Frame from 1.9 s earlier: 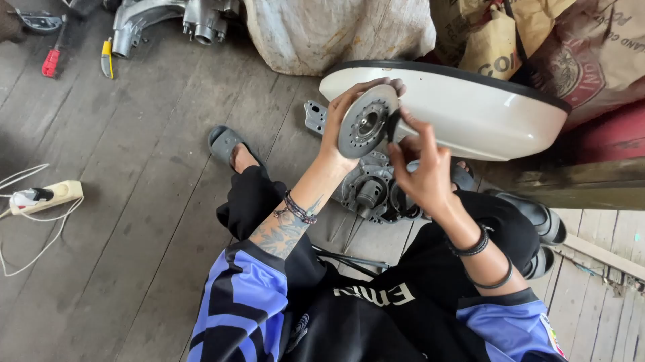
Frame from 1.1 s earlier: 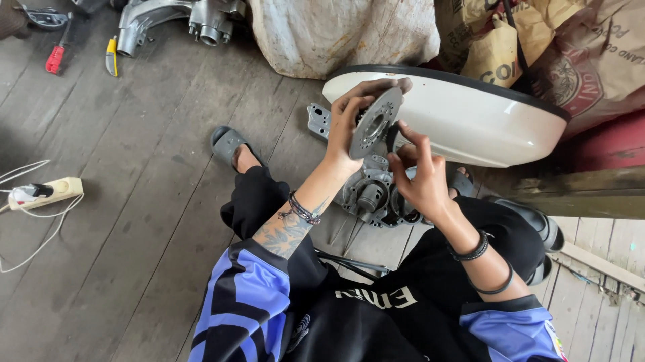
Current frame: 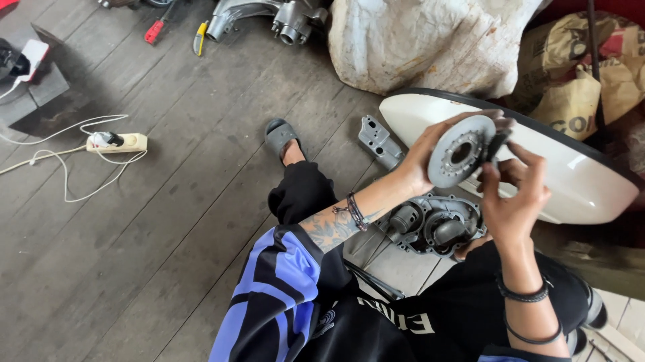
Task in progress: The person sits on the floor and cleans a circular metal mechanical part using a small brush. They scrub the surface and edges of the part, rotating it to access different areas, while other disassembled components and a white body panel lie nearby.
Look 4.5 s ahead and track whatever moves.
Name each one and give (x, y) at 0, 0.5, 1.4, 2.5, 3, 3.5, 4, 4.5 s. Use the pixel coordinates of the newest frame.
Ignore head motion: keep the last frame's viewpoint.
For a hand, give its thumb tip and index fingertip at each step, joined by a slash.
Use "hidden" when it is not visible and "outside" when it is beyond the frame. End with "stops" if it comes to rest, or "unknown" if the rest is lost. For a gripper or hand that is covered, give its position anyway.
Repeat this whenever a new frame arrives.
circular metal clutch plate: (462, 152) (452, 150) (458, 160) (462, 162) (460, 163) (459, 165) (455, 155) (440, 140)
small black brush: (490, 161) (465, 172) (472, 179) (474, 182) (463, 189) (448, 197) (450, 197) (459, 178)
left hand: (464, 118)/(486, 118) (451, 121)/(464, 121) (469, 139)/(491, 135) (471, 140)/(498, 141) (482, 142)/(499, 139) (480, 140)/(477, 143) (467, 126)/(488, 127) (445, 111)/(475, 105)
right hand: (493, 162)/(511, 146) (466, 171)/(491, 144) (472, 174)/(504, 141) (464, 180)/(488, 156) (453, 186)/(469, 160) (440, 197)/(447, 176) (438, 189)/(450, 171) (448, 176)/(461, 156)

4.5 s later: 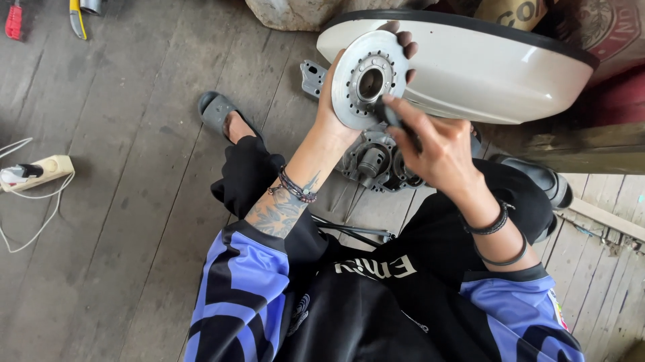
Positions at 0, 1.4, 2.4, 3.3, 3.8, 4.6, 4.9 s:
small black brush: (399, 123) (420, 117) (385, 141) (401, 162) (396, 162) (411, 120) (405, 127)
left hand: (365, 44)/(397, 26) (339, 52)/(393, 23) (345, 51)/(368, 17) (345, 67)/(377, 32) (343, 67)/(375, 36) (354, 60)/(387, 36) (343, 53)/(382, 36)
right hand: (388, 122)/(393, 97) (413, 112)/(414, 83) (382, 141)/(383, 105) (390, 146)/(392, 107) (382, 145)/(383, 105) (406, 109)/(416, 68) (400, 120)/(410, 81)

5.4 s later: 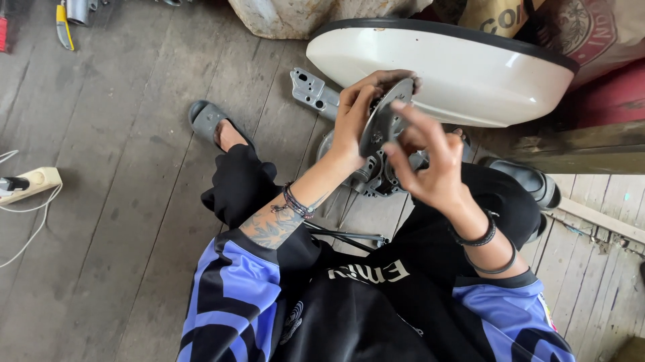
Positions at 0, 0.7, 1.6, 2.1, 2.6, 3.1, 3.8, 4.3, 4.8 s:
circular metal clutch plate: (386, 118) (380, 112) (377, 108) (381, 118) (383, 114) (387, 116) (386, 112) (382, 115) (392, 121)
small black brush: (399, 143) (395, 150) (384, 158) (402, 148) (405, 145) (413, 132) (408, 124) (444, 111) (455, 98)
left hand: (377, 84)/(398, 81) (381, 87)/(410, 70) (386, 72)/(395, 70) (383, 88)/(406, 77) (379, 91)/(407, 78) (388, 88)/(420, 78) (383, 84)/(413, 65) (380, 82)/(408, 63) (392, 88)/(420, 80)
right hand: (388, 139)/(400, 107) (378, 149)/(379, 116) (373, 158)/(361, 136) (386, 142)/(385, 114) (388, 138)/(386, 113) (400, 132)/(409, 97) (401, 124)/(413, 87) (422, 101)/(431, 92) (427, 105)/(434, 100)

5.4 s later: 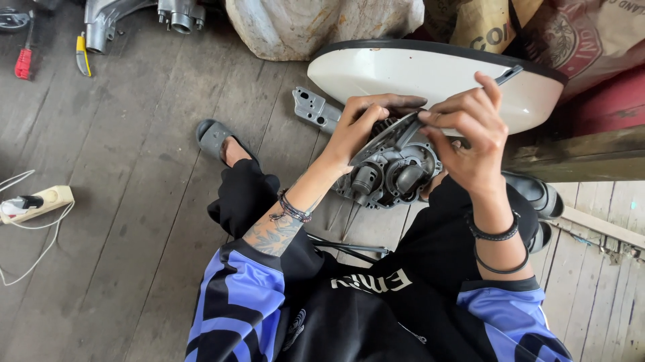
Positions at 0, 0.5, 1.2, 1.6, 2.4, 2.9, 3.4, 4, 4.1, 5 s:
small black brush: (453, 109) (449, 113) (450, 114) (457, 112) (452, 118) (443, 121) (458, 115) (441, 128) (444, 125) (438, 122)
right hand: (415, 122)/(421, 119) (411, 131)/(415, 127) (412, 131)/(415, 125) (418, 129)/(421, 123) (408, 136)/(411, 130) (397, 142)/(398, 142) (413, 127)/(417, 124) (396, 142)/(399, 138) (398, 141)/(400, 137) (394, 130)/(397, 131)

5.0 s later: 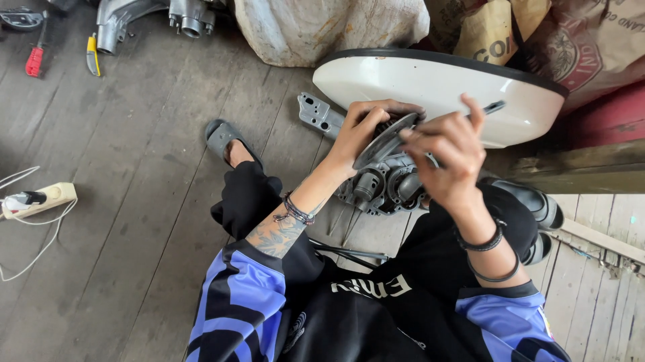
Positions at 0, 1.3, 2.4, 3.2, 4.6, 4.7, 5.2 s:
circular metal clutch plate: (386, 140) (384, 136) (382, 132) (347, 104) (354, 108) stops
small black brush: (443, 129) (442, 126) (418, 135) (389, 144) (380, 159) stops
left hand: (387, 115)/(419, 108) (387, 111)/(419, 104) (385, 104)/(413, 97) (340, 74)/(362, 61) (337, 84)/(357, 60) (338, 84)/(363, 63) (331, 80)/(360, 63)
right hand: (400, 135)/(403, 136) (406, 135)/(411, 129) (397, 132)/(409, 134) (379, 141)/(388, 145) (364, 159)/(373, 155) (364, 159)/(373, 155) (371, 158)/(377, 152)

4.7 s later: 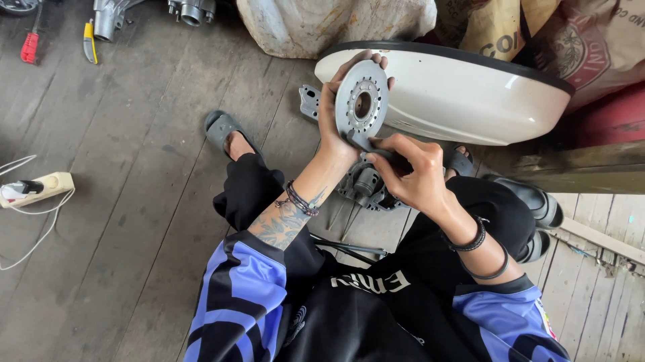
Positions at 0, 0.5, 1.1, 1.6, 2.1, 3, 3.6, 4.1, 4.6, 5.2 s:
circular metal clutch plate: (362, 103) (358, 101) (360, 102) (358, 100) (363, 104) (368, 108) (375, 115) stops
small black brush: (385, 154) (389, 152) (388, 152) (412, 131) (432, 121) (421, 125) (429, 124) (428, 124) (410, 135) (421, 133)
left hand: (343, 76)/(370, 54) (336, 72)/(366, 55) (340, 73)/(372, 55) (346, 68)/(367, 53) (338, 75)/(378, 57) (352, 72)/(385, 54) (368, 80)/(391, 65) (371, 83)/(394, 73) (369, 84)/(389, 73) (376, 85)/(391, 77)
right hand: (369, 154)/(378, 151) (375, 153)/(382, 147) (374, 153)/(383, 146) (400, 131)/(408, 128) (421, 117)/(428, 116) (410, 123)/(423, 123) (420, 120)/(434, 121) (421, 120)/(432, 119) (400, 133)/(413, 132) (412, 133)/(424, 137)

